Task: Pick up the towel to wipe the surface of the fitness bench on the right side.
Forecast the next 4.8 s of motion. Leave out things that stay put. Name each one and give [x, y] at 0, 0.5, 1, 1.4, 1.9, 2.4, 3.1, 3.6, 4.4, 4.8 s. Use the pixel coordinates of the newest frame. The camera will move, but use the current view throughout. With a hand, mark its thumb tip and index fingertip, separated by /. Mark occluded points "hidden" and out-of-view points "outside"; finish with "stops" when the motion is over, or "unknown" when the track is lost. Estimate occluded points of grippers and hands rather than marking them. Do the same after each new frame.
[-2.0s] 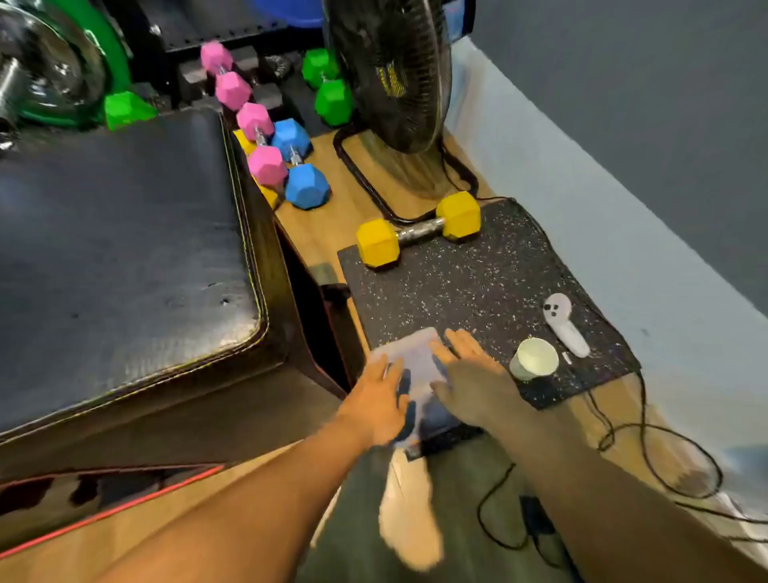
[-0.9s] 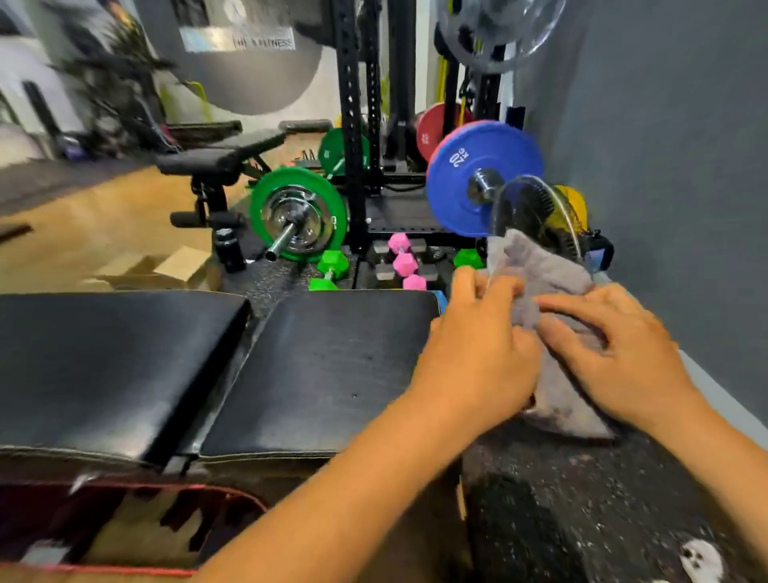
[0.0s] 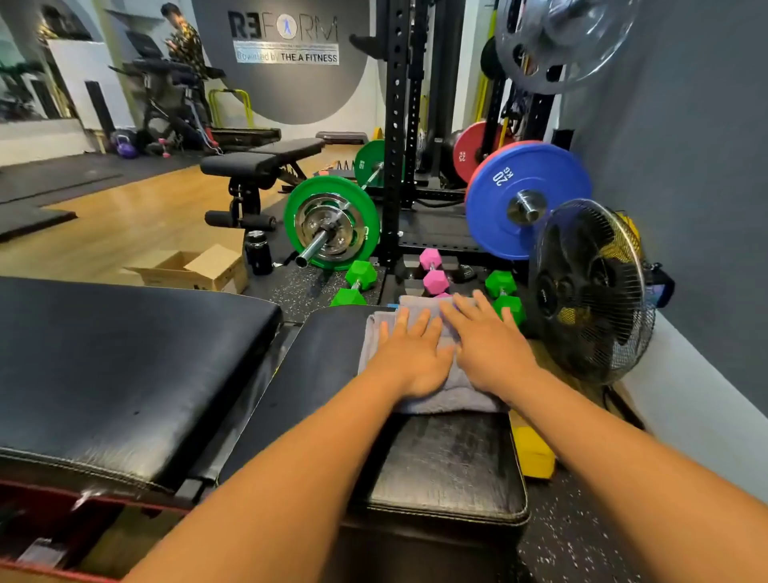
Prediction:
gray towel: [434, 357] [417, 444] [375, 347] [320, 436] [329, 435] [418, 341] [437, 347] [374, 376] [342, 327] [281, 426]
left hand: [446, 342]/[435, 313] [415, 416]/[418, 371] [366, 336]/[370, 315] [308, 389]/[310, 347] [327, 432]/[343, 371] [426, 326]/[422, 302] [439, 328]/[429, 324] [364, 359]/[365, 324] [246, 391]/[261, 379] [213, 358]/[238, 365]
right hand: [456, 340]/[442, 302] [415, 403]/[416, 362] [370, 323]/[375, 304] [306, 387]/[315, 367] [331, 433]/[343, 389] [432, 320]/[437, 300] [450, 322]/[453, 321] [366, 355]/[371, 319] [299, 337]/[313, 312] [241, 482]/[253, 428]

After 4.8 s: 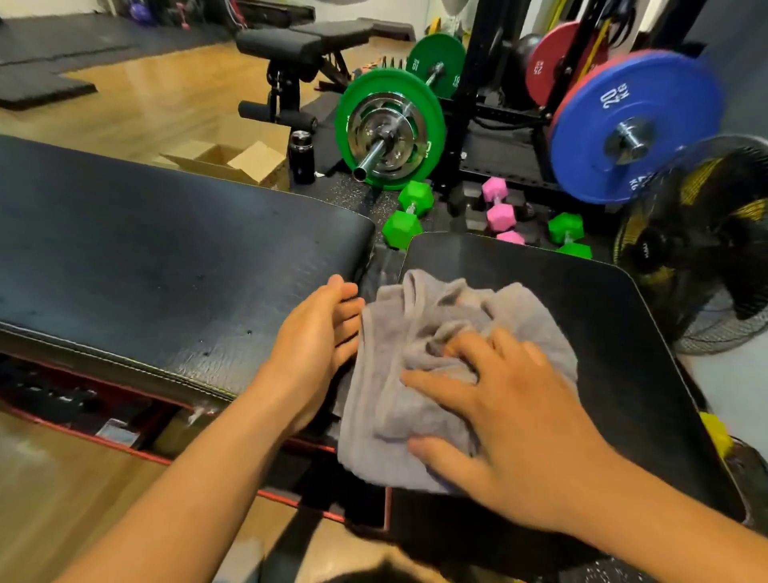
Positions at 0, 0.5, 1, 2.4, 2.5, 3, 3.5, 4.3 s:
gray towel: [446, 377] [460, 245] [417, 249] [467, 246] [483, 273] [469, 274] [463, 245] [530, 251]
left hand: [342, 280]/[367, 292] [348, 272]/[368, 284] [341, 262]/[373, 281] [375, 267]/[393, 277] [381, 268]/[397, 282] [426, 291]/[418, 293] [429, 268]/[433, 222] [509, 256]/[496, 260]
right hand: [411, 439]/[401, 371] [426, 260]/[434, 242] [375, 270]/[404, 268] [436, 252]/[434, 231] [454, 298]/[442, 265] [434, 291]/[421, 258] [427, 244]/[432, 221] [502, 269]/[518, 241]

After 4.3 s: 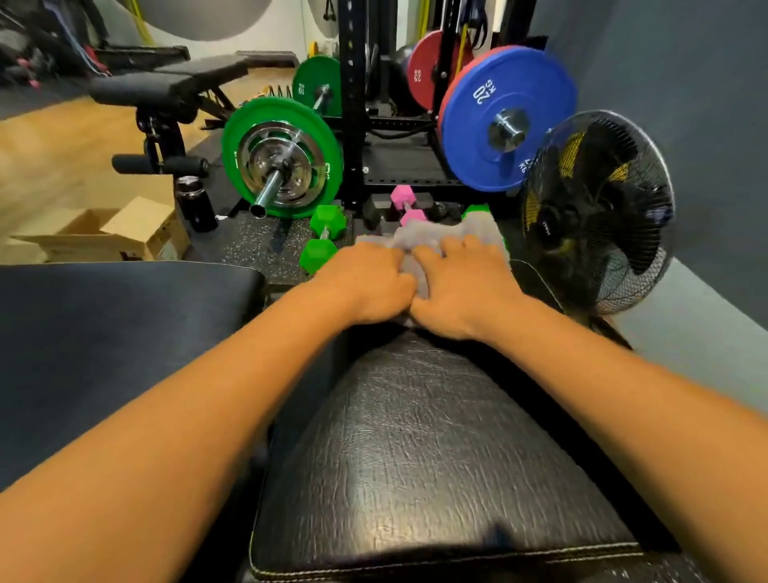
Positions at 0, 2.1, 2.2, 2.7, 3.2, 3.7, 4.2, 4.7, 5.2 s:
gray towel: [430, 267] [351, 444] [350, 417] [376, 270] [506, 268] [584, 380] [479, 473] [321, 348] [423, 263]
left hand: [407, 279]/[400, 282] outside/[318, 457] [368, 553]/[309, 400] [370, 291]/[347, 247] [487, 281]/[476, 259] [587, 411]/[582, 339] [457, 575]/[443, 507] [290, 387]/[288, 351] [401, 254]/[408, 231]
right hand: [405, 293]/[417, 257] outside/[300, 432] [316, 536]/[286, 393] [353, 287]/[352, 237] [476, 266]/[490, 242] [563, 407]/[605, 344] outside/[445, 473] [284, 430]/[256, 330] [387, 270]/[401, 244]

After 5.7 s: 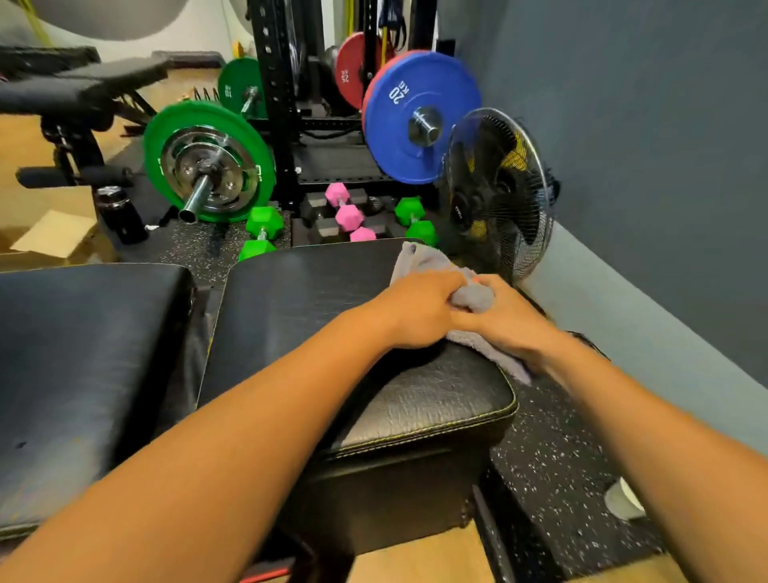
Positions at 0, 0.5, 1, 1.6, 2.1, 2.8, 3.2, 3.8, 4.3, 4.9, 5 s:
gray towel: [458, 307] [409, 380] [256, 399] [274, 257] [424, 263] [278, 323] [277, 356] [284, 353] [356, 333] [341, 374] [346, 414]
left hand: [462, 307]/[449, 309] [379, 486]/[393, 452] [230, 483]/[239, 408] [253, 263]/[247, 241] [417, 275]/[423, 256] [271, 363]/[258, 328] [259, 368]/[262, 361] [271, 378]/[234, 305] [325, 345]/[310, 304] [323, 407]/[303, 325] [352, 503]/[305, 361]
right hand: [431, 318]/[458, 300] [417, 455]/[411, 366] [258, 498]/[188, 367] [237, 277]/[235, 235] [400, 286]/[425, 244] [255, 366]/[253, 294] [277, 355]/[257, 326] [291, 296]/[300, 300] [382, 319]/[365, 282] [343, 368]/[333, 323] [349, 420]/[337, 356]

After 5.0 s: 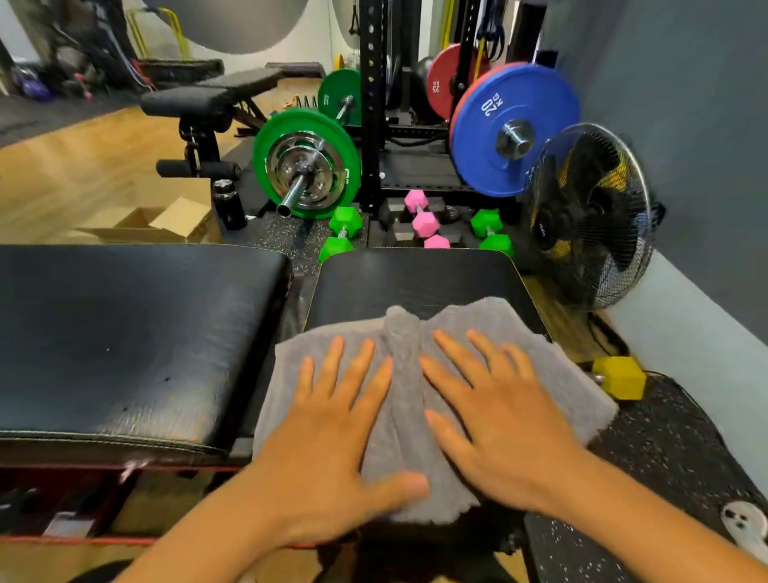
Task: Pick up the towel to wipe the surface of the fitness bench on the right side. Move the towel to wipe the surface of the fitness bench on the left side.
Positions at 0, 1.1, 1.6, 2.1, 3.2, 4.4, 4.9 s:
gray towel: [422, 404] [127, 405] [150, 398] [135, 387] [120, 383] [143, 421] [152, 402]
left hand: [424, 483]/[389, 350] [98, 425]/[101, 390] [135, 340]/[140, 301] [113, 389]/[141, 366] [67, 362]/[120, 314] [111, 438]/[136, 422] [116, 382]/[145, 343]
right hand: [426, 409]/[416, 351] [152, 379]/[175, 379] [166, 339]/[175, 300] [155, 327]/[212, 315] [139, 351]/[184, 315] [201, 337]/[229, 330] [172, 298]/[167, 289]

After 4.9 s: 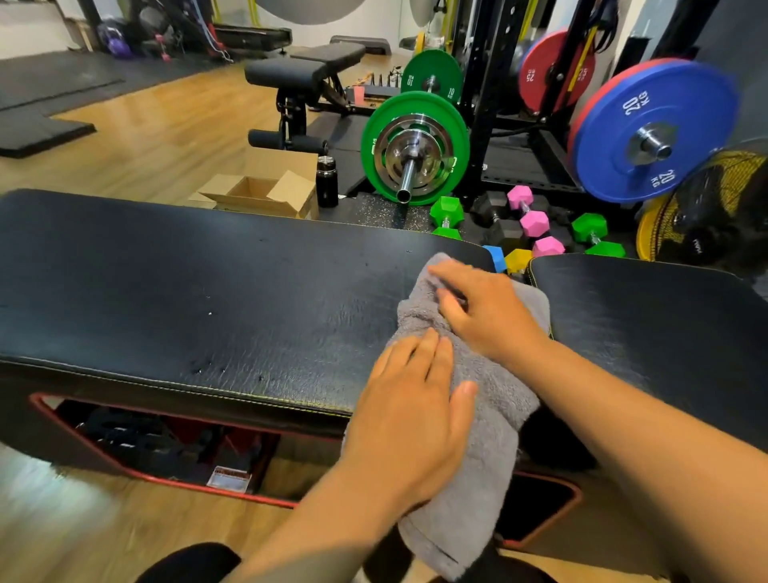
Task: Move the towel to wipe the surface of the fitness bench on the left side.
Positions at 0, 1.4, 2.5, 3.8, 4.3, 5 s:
gray towel: [454, 397] [450, 378] [409, 306] [431, 364] [417, 312] [415, 299]
left hand: [471, 379]/[445, 336] [468, 412]/[424, 364] [418, 290]/[378, 251] [452, 414]/[412, 365] [414, 271]/[380, 243] [426, 265]/[419, 243]
right hand: [446, 290]/[433, 279] [415, 316]/[394, 294] [368, 239]/[362, 233] [416, 326]/[395, 302] [381, 234]/[369, 237] [418, 224]/[442, 252]

